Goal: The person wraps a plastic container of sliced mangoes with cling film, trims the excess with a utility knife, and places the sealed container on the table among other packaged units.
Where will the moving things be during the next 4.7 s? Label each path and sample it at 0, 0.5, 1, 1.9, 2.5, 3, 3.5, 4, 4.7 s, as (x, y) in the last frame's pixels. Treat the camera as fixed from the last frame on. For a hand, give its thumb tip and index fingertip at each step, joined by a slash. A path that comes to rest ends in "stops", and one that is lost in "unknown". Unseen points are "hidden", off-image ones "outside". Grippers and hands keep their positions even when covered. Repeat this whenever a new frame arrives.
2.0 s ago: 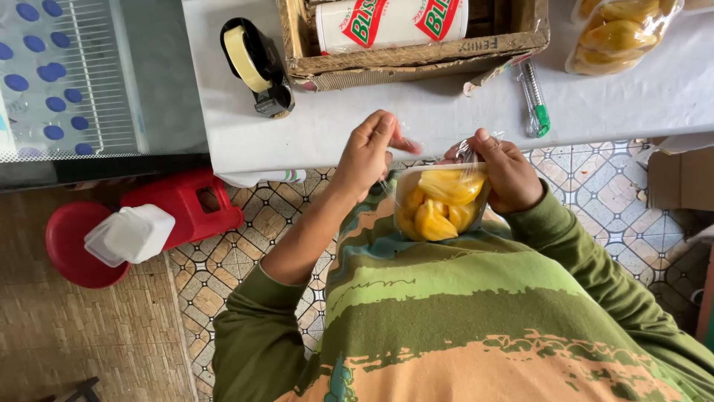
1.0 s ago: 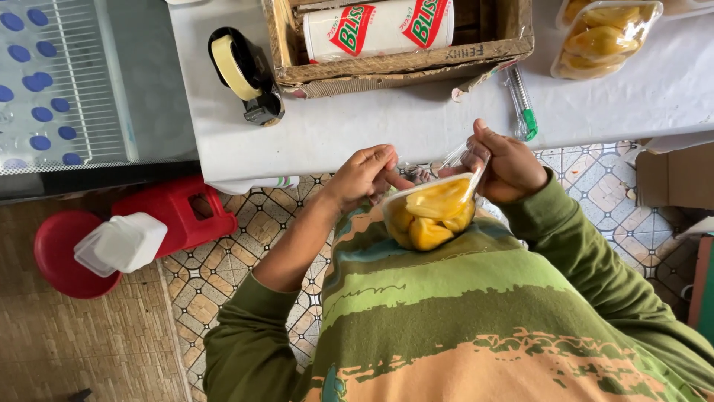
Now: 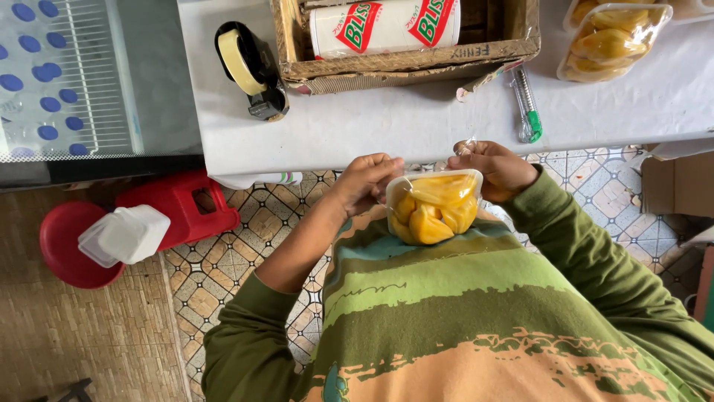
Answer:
film-wrapped tray of yellow fruit: (434, 205) (436, 206) (437, 202) (414, 141) (435, 165) (428, 173) (426, 195) (419, 194) (418, 204)
left hand: (401, 159)/(387, 173) (395, 211)/(390, 217) (470, 175)/(453, 161) (429, 123)/(399, 125) (420, 151)/(417, 142) (412, 179)/(422, 160) (423, 211)/(420, 176) (409, 210)/(405, 159) (400, 98)/(396, 108)
right hand: (448, 157)/(462, 161) (447, 167)/(465, 172) (437, 164)/(439, 173) (488, 115)/(481, 117) (445, 111)/(440, 115) (507, 125)/(485, 150) (456, 127)/(431, 146) (433, 138)/(414, 159) (434, 148)/(417, 169)

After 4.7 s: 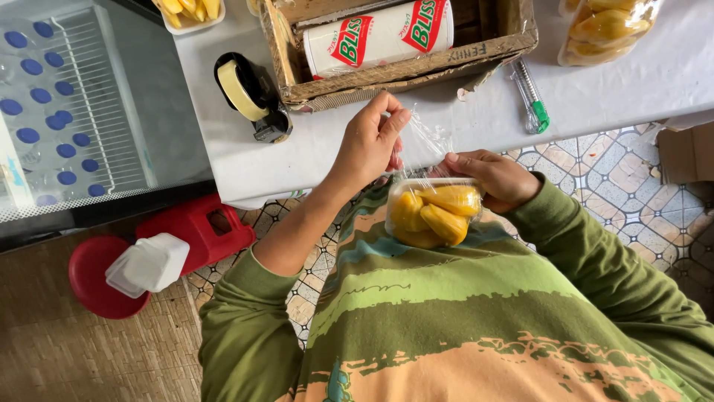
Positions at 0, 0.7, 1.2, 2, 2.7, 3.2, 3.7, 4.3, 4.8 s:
left hand: (404, 108)/(401, 119) (394, 155)/(406, 194) (386, 145)/(394, 161) (382, 146)/(389, 158) (382, 143)/(389, 156) (377, 143)/(386, 156) (377, 145)/(386, 158) (358, 138)/(370, 150) (396, 145)/(381, 156)
right hand: (444, 153)/(429, 176) (444, 149)/(431, 173) (434, 151)/(423, 177) (477, 136)/(483, 167) (470, 164)/(484, 178) (472, 132)/(469, 150) (449, 151)/(460, 163) (442, 158)/(447, 170) (445, 153)/(443, 169)

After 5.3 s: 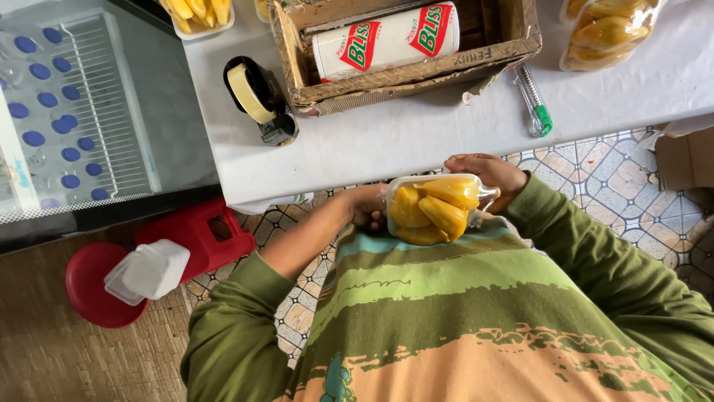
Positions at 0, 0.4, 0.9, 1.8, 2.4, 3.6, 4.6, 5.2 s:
film-wrapped tray of yellow fruit: (435, 208) (437, 206) (437, 205) (429, 192) (414, 132) (424, 180) (427, 196) (427, 198)
left hand: (401, 214)/(404, 209) (383, 216)/(385, 217) (460, 180)/(436, 182) (452, 215)/(426, 178) (426, 129)/(409, 119) (448, 150)/(432, 145) (457, 125)/(440, 139) (449, 146)/(437, 154)
right hand: (447, 159)/(444, 173) (446, 165)/(447, 174) (446, 180)/(441, 184) (446, 143)/(439, 135) (469, 120)/(441, 123) (470, 139)/(426, 152) (470, 149)/(432, 164) (480, 157)/(431, 172)

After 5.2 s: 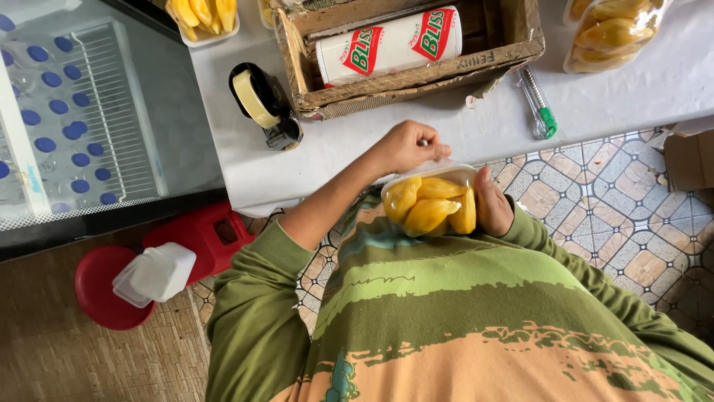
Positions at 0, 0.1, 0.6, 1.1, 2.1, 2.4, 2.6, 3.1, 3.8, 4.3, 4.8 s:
film-wrapped tray of yellow fruit: (431, 201) (431, 201) (427, 199) (430, 200) (424, 155) (405, 95) (429, 95) (443, 159) (449, 186) (453, 193) (449, 197)
left hand: (452, 150)/(440, 157) (451, 163)/(438, 172) (434, 181)/(433, 196) (415, 208)/(415, 212) (442, 160)/(421, 134) (378, 90)/(379, 82) (404, 94)/(403, 91) (429, 108)/(436, 99) (439, 141)/(434, 140) (459, 149)/(452, 155) (464, 109)/(455, 113)
right hand: (483, 160)/(434, 176) (486, 161)/(439, 177) (475, 165)/(443, 170) (466, 159)/(425, 173) (452, 75)/(417, 117) (542, 80)/(492, 63) (490, 103)/(439, 82) (503, 132)/(463, 126) (500, 148)/(468, 177) (498, 159)/(464, 189) (492, 168)/(456, 182)

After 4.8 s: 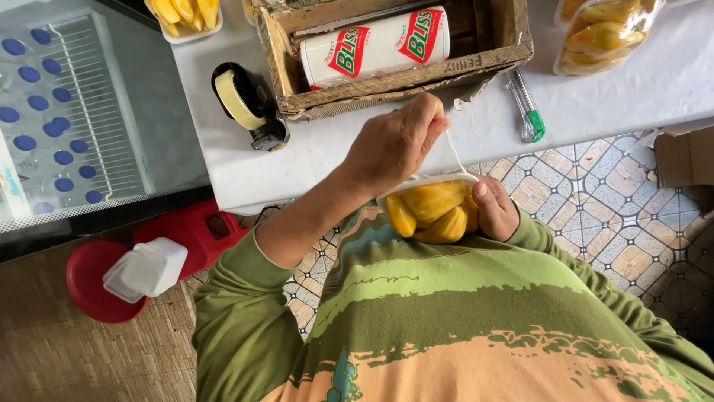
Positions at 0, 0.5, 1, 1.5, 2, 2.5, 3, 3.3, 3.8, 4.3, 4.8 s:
film-wrapped tray of yellow fruit: (431, 208) (428, 211) (428, 201) (427, 202) (443, 172) (488, 124) (518, 76) outside outside outside outside
left hand: (444, 122)/(436, 125) (446, 137)/(435, 135) (445, 187)/(439, 190) (439, 173)/(445, 180) (401, 135)/(425, 132) (489, 103)/(475, 103) (548, 23)/(522, 37) outside outside outside outside
right hand: (474, 179)/(440, 191) (474, 186)/(438, 195) (476, 183)/(452, 187) (472, 173)/(439, 165) (497, 135)/(459, 149) (574, 95)/(527, 101) (586, 62)/(564, 48) outside outside (503, 21)/outside (503, 23)/outside

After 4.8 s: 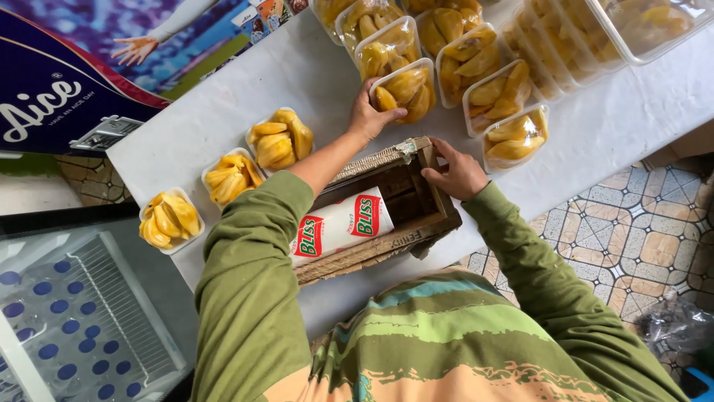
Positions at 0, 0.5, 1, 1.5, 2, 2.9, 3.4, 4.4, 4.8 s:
unwrapped tray of yellow fruit: (280, 141) (280, 141) (287, 139) (280, 139) (273, 120) (371, 287) (359, 286) stops
wooden crate: (348, 210) (348, 210) (348, 210) (348, 210) (348, 210) (348, 210) (348, 210) (331, 215) (330, 229)
black tape dispenser: (246, 295) (246, 295) (246, 295) (246, 295) (246, 295) (246, 295) (244, 293) (234, 325) (234, 325)
left hand: (409, 113)/(386, 82) (395, 97)/(368, 85) (254, 113)/(249, 128) (271, 144)/(255, 121) (251, 101)/(241, 92) (353, 284)/(338, 273) (283, 301)/(258, 311) (291, 296)/(289, 294) (327, 257)/(324, 251)
right hand: (426, 171)/(430, 137) (423, 168)/(430, 135) (360, 128)/(358, 114) (282, 138)/(307, 126) (288, 132)/(297, 113) (393, 290)/(391, 266) (458, 224)/(446, 227) (414, 180)/(419, 156) (365, 225)/(369, 221)

